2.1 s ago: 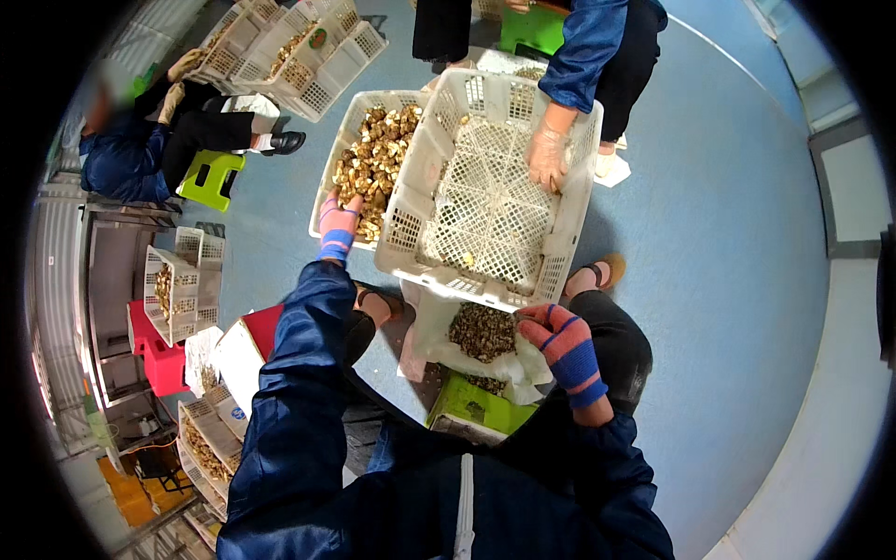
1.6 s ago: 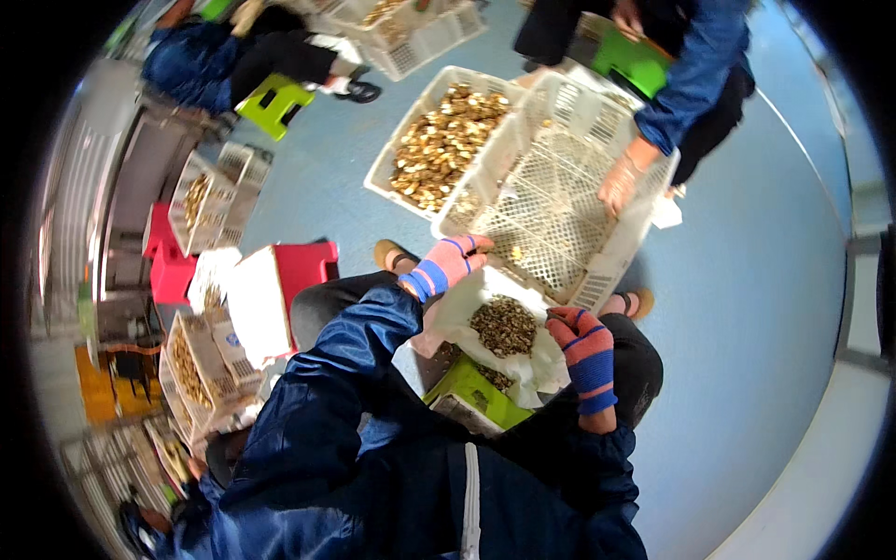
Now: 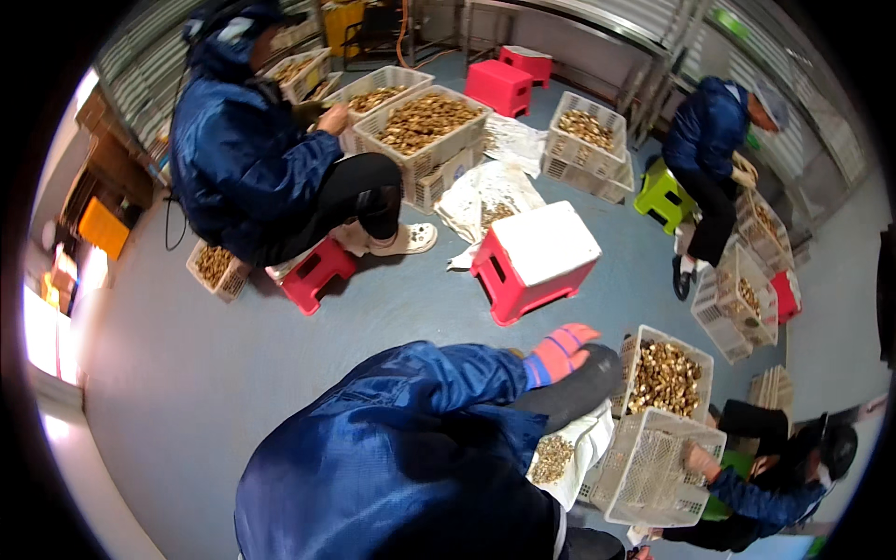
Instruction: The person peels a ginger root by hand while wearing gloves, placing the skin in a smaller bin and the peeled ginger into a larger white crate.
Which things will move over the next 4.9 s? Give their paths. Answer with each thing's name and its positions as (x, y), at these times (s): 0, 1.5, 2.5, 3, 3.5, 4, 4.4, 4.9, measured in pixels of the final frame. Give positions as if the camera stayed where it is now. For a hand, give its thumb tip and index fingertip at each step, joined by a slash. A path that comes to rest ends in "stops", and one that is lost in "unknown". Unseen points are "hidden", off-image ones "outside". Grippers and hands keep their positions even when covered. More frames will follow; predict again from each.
left hand: (581, 356)/(590, 337) (429, 451)/(414, 447) (446, 550)/(457, 556) outside outside (156, 541)/(167, 547) (85, 465)/(89, 470) (57, 296)/(62, 298)
right hand: (646, 536)/(642, 539) (620, 500)/(617, 497) (539, 222)/(534, 230) (272, 235)/(281, 246) (111, 274)/(116, 283) (92, 243)/(94, 239) (99, 245)/(105, 247) (106, 185)/(105, 193)

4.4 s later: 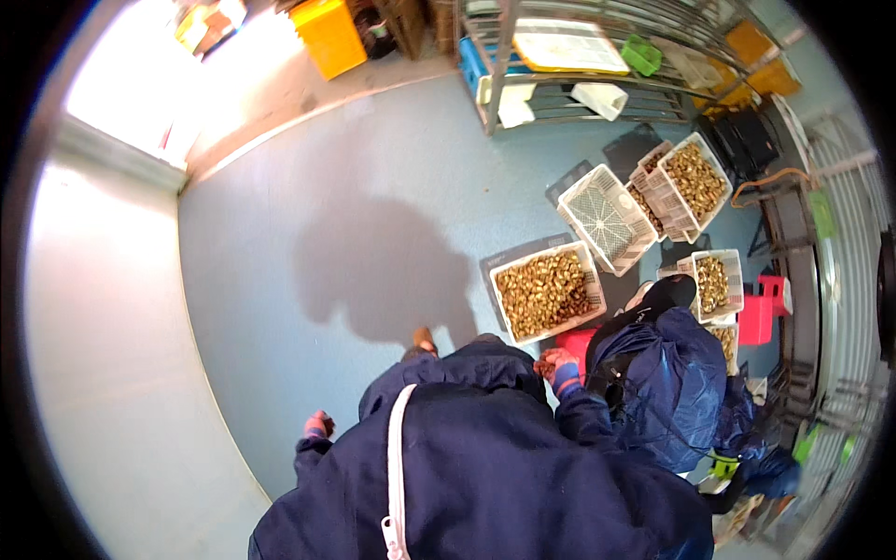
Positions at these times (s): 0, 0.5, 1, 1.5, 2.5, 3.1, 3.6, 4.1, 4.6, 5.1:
white crate full of unpeeled roots: (690, 183) (690, 183) (690, 183) (690, 183) (688, 185) (677, 182) (657, 175) (638, 181) (630, 183) (609, 183)
left hand: (328, 407)/(330, 411) (363, 225)/(368, 225) (394, 156)/(389, 161) (547, 99)/(548, 103) (680, 134)/(682, 129) (694, 149)/(693, 150) (675, 134)/(674, 140) (670, 131)/(670, 142) (679, 168)/(679, 182) (666, 192)/(661, 208)
right hand: (553, 354)/(551, 349) (589, 303)/(582, 305) (607, 227)/(595, 227) (599, 255)/(594, 255) (661, 222)/(652, 221) (650, 212)/(643, 213) (595, 231)/(594, 233) (545, 211)/(537, 215) (514, 156)/(500, 162) (482, 130)/(462, 130)

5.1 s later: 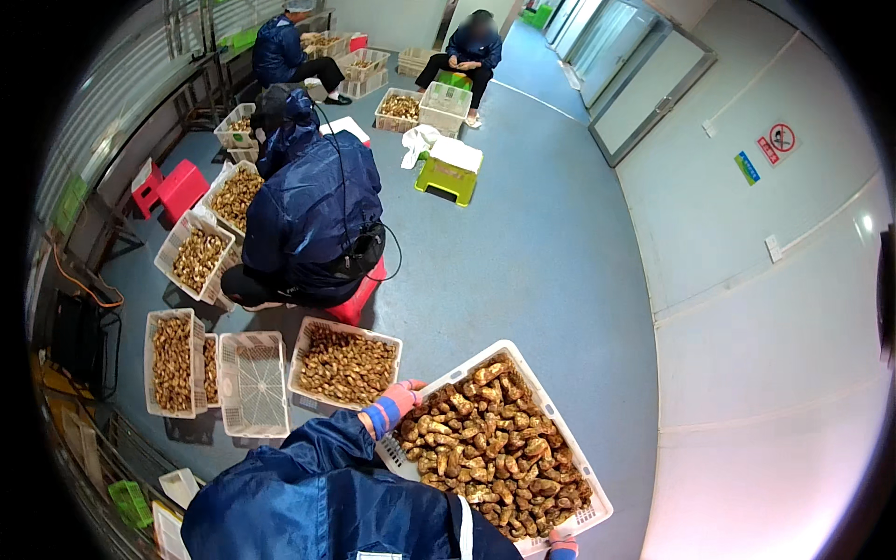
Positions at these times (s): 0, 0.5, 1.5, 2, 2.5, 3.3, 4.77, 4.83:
white crate full of unpeeled roots: (494, 448) (508, 432) (495, 433) (513, 419) (539, 376) (478, 224) (493, 186) (494, 187)
left hand: (418, 403)/(427, 388) (427, 386)/(432, 369) (400, 416)/(401, 395) (469, 390)/(469, 368) (507, 330)/(504, 313) (406, 205)/(406, 201) (469, 243)/(464, 251) (470, 244)/(465, 253)
right hand: (549, 529)/(559, 533) (565, 504)/(576, 509) (594, 454)/(599, 449) (559, 470)/(564, 470) (569, 438)/(572, 437) (560, 306)/(565, 313) (532, 154)/(533, 152) (533, 153)/(532, 151)

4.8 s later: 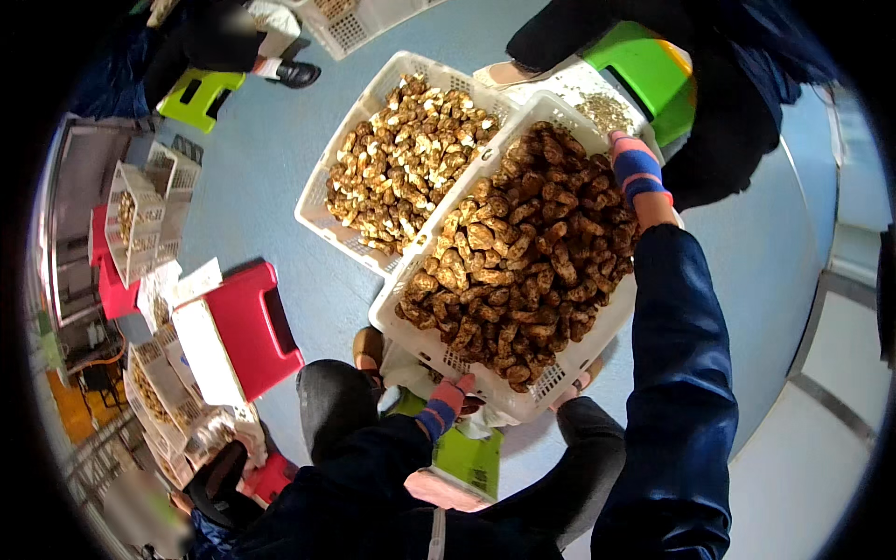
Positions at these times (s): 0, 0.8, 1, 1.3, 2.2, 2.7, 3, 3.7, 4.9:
small peeling knife: hidden hidden hidden hidden hidden (479, 475) (437, 505) (453, 514) hidden
long tan root piece: hidden hidden hidden hidden (458, 291) (451, 476) (420, 494) (433, 529) (466, 435)
left hand: (466, 370)/(460, 376) (518, 454)/(524, 444) (502, 477)/(506, 457) (473, 457)/(470, 443) (466, 302)/(456, 281) (434, 492)/(461, 457) (419, 511)/(434, 482) (425, 538)/(451, 519) (469, 449)/(487, 417)
right hand: (621, 146)/(617, 139) (533, 463)/(540, 443) (502, 467)/(495, 449) (482, 444)/(482, 432) (504, 425)/(510, 424) (483, 484)/(494, 473) (447, 511)/(449, 506) (464, 521)/(463, 517) (488, 442)/(490, 419)

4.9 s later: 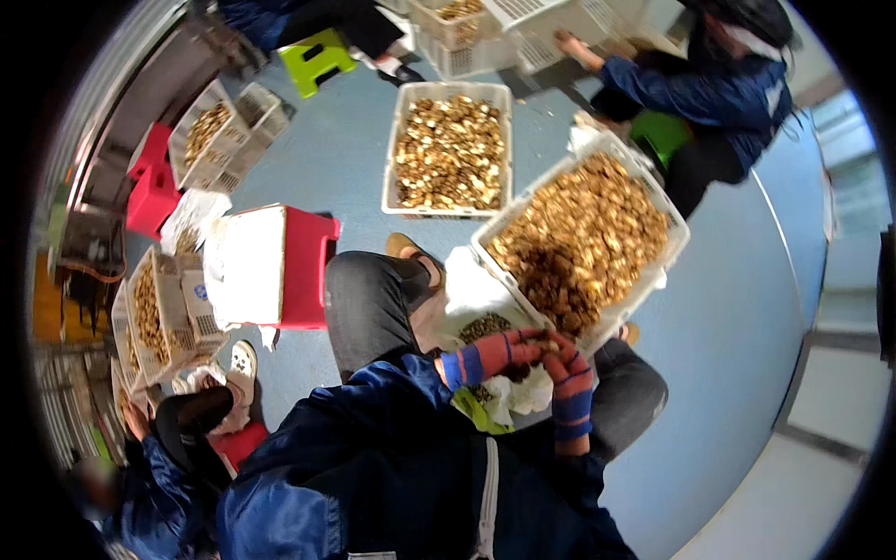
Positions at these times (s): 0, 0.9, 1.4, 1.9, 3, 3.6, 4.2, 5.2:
small peeling knife: hidden (538, 379) (536, 380) (529, 375) (523, 381) (524, 382) (519, 389) (511, 372)
long tan root piece: (533, 346) (504, 348) (483, 346) (505, 345) (499, 362) (500, 362) (481, 361) (437, 117)
left hand: (539, 350)/(549, 337) (520, 386)/(526, 372) (506, 369)/(520, 364) (515, 379)/(523, 368) (505, 385)/(513, 379) (507, 382)/(517, 376) (489, 366)/(504, 383) (457, 139)/(475, 144)
right hand: (548, 358)/(551, 339) (541, 390)/(544, 378) (541, 393)/(543, 379) (534, 388)/(534, 374) (529, 395)/(530, 380) (530, 392)/(531, 377) (520, 401)/(523, 388) (516, 362)/(521, 362)

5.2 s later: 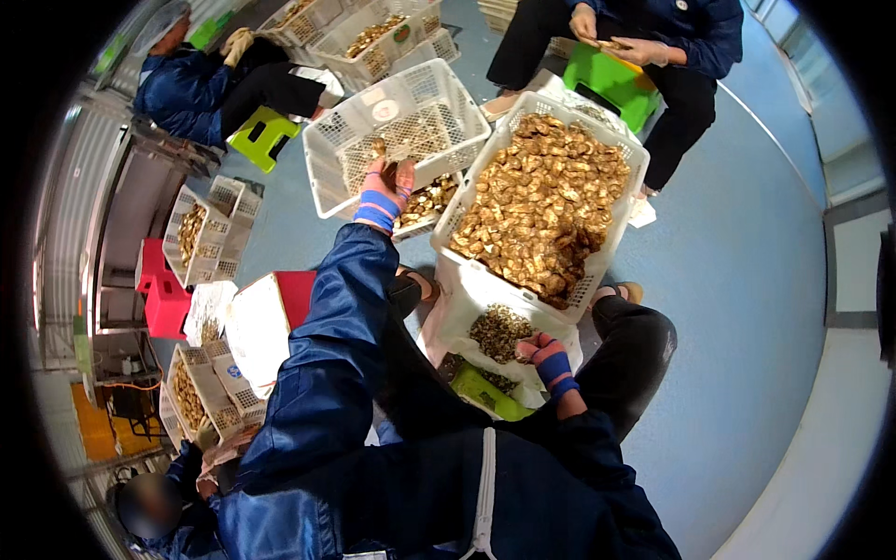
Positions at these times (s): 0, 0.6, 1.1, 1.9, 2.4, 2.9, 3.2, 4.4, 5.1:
small peeling knife: (518, 356) (515, 350) (511, 342) (510, 356) (510, 360) (504, 359) (506, 361) (505, 367) (498, 369)
brown root piece: hidden (512, 241) (496, 347) (499, 364) (493, 361) (494, 363) (495, 362) (496, 370) (479, 376)
left hand: (388, 161)/(406, 159) (517, 254)/(515, 239) (495, 358)/(503, 336) (495, 372)/(505, 347) (492, 372)/(503, 348) (489, 370)/(503, 356) (493, 367)/(508, 349) (488, 368)/(494, 363) (482, 382)/(491, 381)
right hand: (519, 344)/(525, 343) (546, 329)/(547, 326) (516, 356)/(514, 341) (516, 362)/(515, 353) (515, 375)/(517, 367) (509, 373)/(522, 372) (511, 372)/(518, 370) (510, 376)/(507, 369) (502, 382)/(500, 371)

